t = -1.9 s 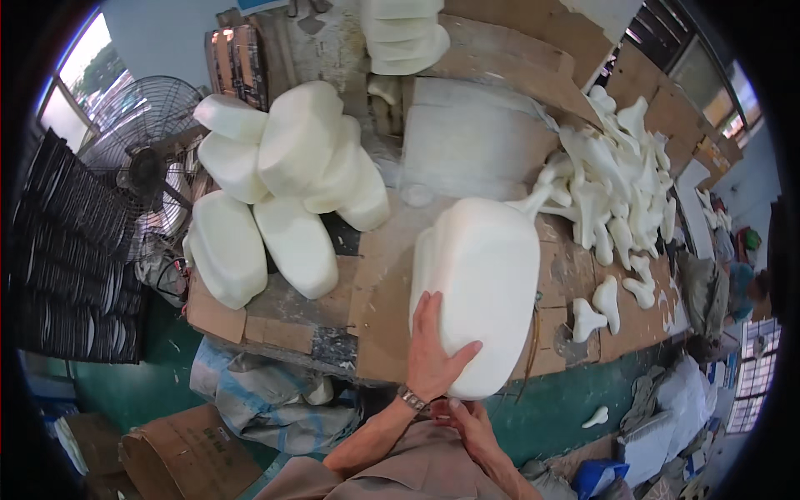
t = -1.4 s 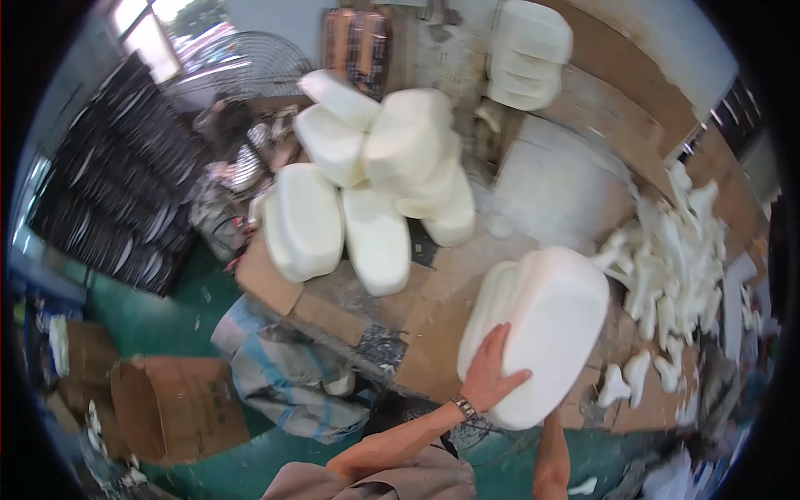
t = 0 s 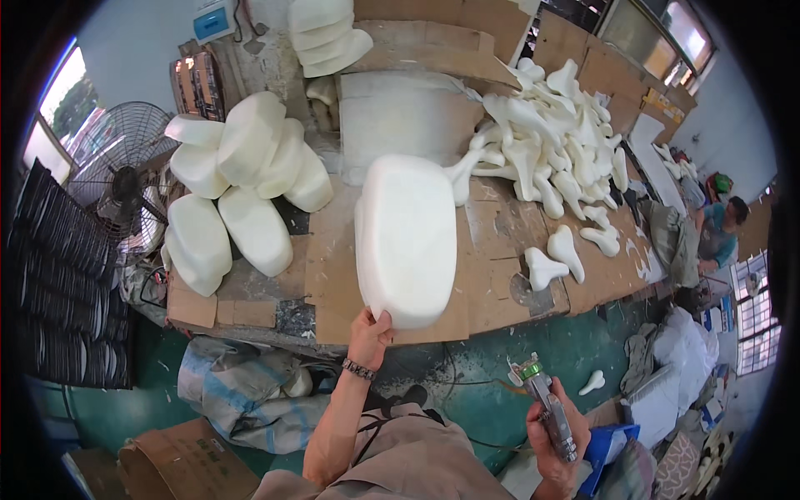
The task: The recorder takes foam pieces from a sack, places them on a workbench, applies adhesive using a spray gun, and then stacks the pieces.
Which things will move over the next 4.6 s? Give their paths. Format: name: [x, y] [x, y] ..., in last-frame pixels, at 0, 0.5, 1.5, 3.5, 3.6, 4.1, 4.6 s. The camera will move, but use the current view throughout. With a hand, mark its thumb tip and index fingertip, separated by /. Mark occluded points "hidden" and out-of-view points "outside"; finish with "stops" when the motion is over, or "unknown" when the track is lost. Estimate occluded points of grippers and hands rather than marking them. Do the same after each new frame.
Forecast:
metal spray gun with green collar: [548, 406] [529, 423] [546, 435] [492, 372] [488, 351] [484, 346] [498, 363]
left hand: [383, 309]/[386, 305] [374, 307]/[376, 306] [366, 305]/[370, 300] [211, 158]/[213, 154] [225, 166]/[223, 159] [441, 321]/[446, 304] [387, 316]/[387, 309]
right hand: [531, 425]/[551, 381] [509, 442]/[532, 400] [535, 450]/[551, 417] [490, 373]/[504, 345] [470, 368]/[485, 331] [465, 362]/[471, 339] [478, 379]/[482, 354]

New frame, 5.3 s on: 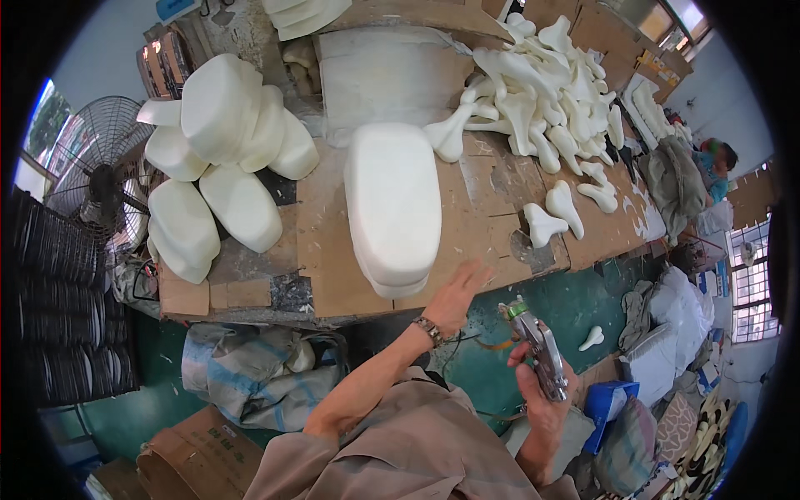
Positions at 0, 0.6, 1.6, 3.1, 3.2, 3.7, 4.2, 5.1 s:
metal spray gun with green collar: [539, 349] [525, 375] [542, 377] [554, 406] [558, 410] [570, 345] [522, 301] [505, 329]
white oblong foam seat pad: [394, 203] [394, 199] [383, 206] [390, 208] [392, 208] [390, 204] [390, 30] hidden
left hand: [486, 291]/[481, 287] [399, 270]/[364, 251] [368, 284]/[366, 275] [373, 282]/[370, 275] [372, 282]/[370, 275] [359, 280]/[358, 264] [357, 89]/[361, 77] [326, 275]/[326, 270]
right hand: [520, 364]/[529, 331] [505, 391]/[527, 347] [527, 397]/[544, 358] [544, 427]/[555, 390] [551, 422]/[561, 387] [557, 361]/[572, 322] [516, 317]/[528, 274] [500, 349]/[508, 303]

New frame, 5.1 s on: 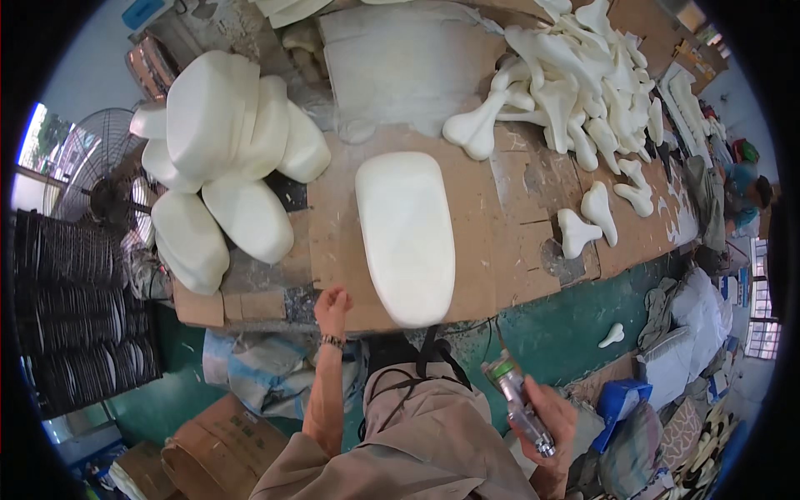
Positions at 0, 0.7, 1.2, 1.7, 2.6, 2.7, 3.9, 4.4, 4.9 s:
metal spray gun with green collar: [521, 404] [550, 462] [548, 467] [544, 470] [569, 403] [569, 403] [526, 365] [526, 400] [534, 427]
white oblong foam seat pad: [405, 237] [405, 237] [405, 237] [406, 239] [409, 208] [410, 195] outside stops
left hand: [342, 290]/[341, 283] [371, 380]/[374, 376] [389, 329]/[388, 318] [397, 317]/[398, 309] [379, 297]/[382, 271] [378, 287]/[382, 261] [360, 239]/[355, 232] [395, 280]/[379, 268] [395, 306]/[385, 294]
right hand: [513, 421]/[529, 379] [537, 473]/[553, 447] [538, 477]/[554, 450] [540, 477]/[555, 448] [554, 419]/[578, 381] [554, 418]/[579, 380] [515, 381]/[534, 337] [517, 416]/[534, 376] [528, 438]/[543, 402]

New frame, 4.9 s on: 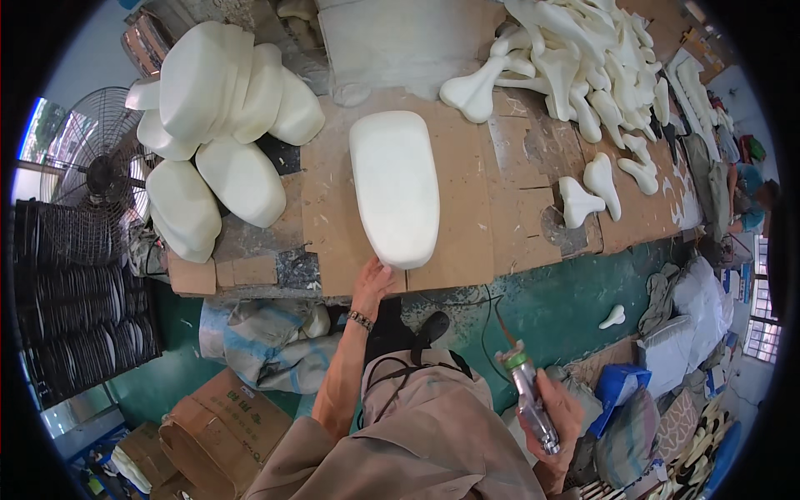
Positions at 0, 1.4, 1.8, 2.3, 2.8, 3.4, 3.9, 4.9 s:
metal spray gun with green collar: [531, 399] [544, 430] [570, 397] [562, 383] [508, 355] [462, 327] [476, 331] [519, 411]
white oblong foam seat pad: [395, 187] [393, 188] [394, 187] [394, 189] [230, 140] [162, 213] [172, 197] [172, 197]
left hand: [387, 269]/[379, 258] [387, 271]/[382, 261] [388, 264]/[385, 253] [382, 256]/[386, 246] [256, 248]/[252, 232] [194, 250]/[190, 246] [234, 233]/[236, 236] [350, 347]/[357, 347]
right hand: [525, 411]/[542, 369] [539, 445]/[548, 409] [561, 402]/[578, 371] [548, 393]/[569, 352] [509, 368]/[509, 330] [463, 340]/[464, 297] [470, 347]/[481, 302] [516, 418]/[531, 381]

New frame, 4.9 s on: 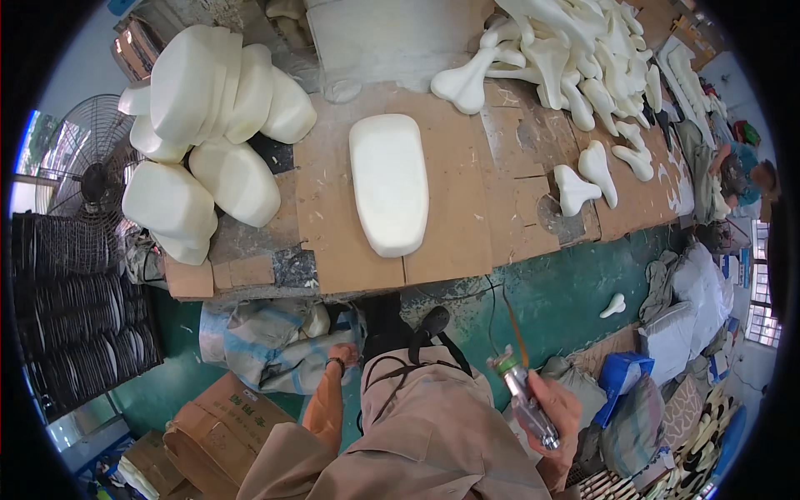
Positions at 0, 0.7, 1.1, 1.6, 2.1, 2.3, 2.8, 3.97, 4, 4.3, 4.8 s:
metal spray gun with green collar: [525, 400] [536, 409] [536, 409] [556, 380] [488, 391] [498, 387] [518, 411] [533, 382] [526, 379] [458, 345] [406, 302]
white oblong foam seat pad: [389, 184] [389, 184] [389, 184] [389, 183] [373, 180] [375, 174] [383, 206] [370, 207] [361, 208] [205, 239] [136, 154]
left hand: [350, 345]/[357, 344] [370, 317]/[371, 317] [380, 275]/[377, 271] [386, 256]/[385, 248] [343, 240]/[350, 239] [341, 224]/[353, 215] [347, 266]/[348, 254] [348, 285]/[342, 262] [344, 289]/[338, 266] [256, 331]/[250, 309] [157, 193]/[161, 186]
right hand: [522, 408]/[536, 369] [533, 416]/[540, 385] [536, 421]/[539, 386] [539, 394]/[559, 352] [486, 415]/[522, 356] [489, 412]/[524, 360] [510, 435]/[524, 387] [523, 395]/[536, 355] [517, 391]/[529, 351] [467, 362]/[462, 323] [412, 318]/[402, 279]

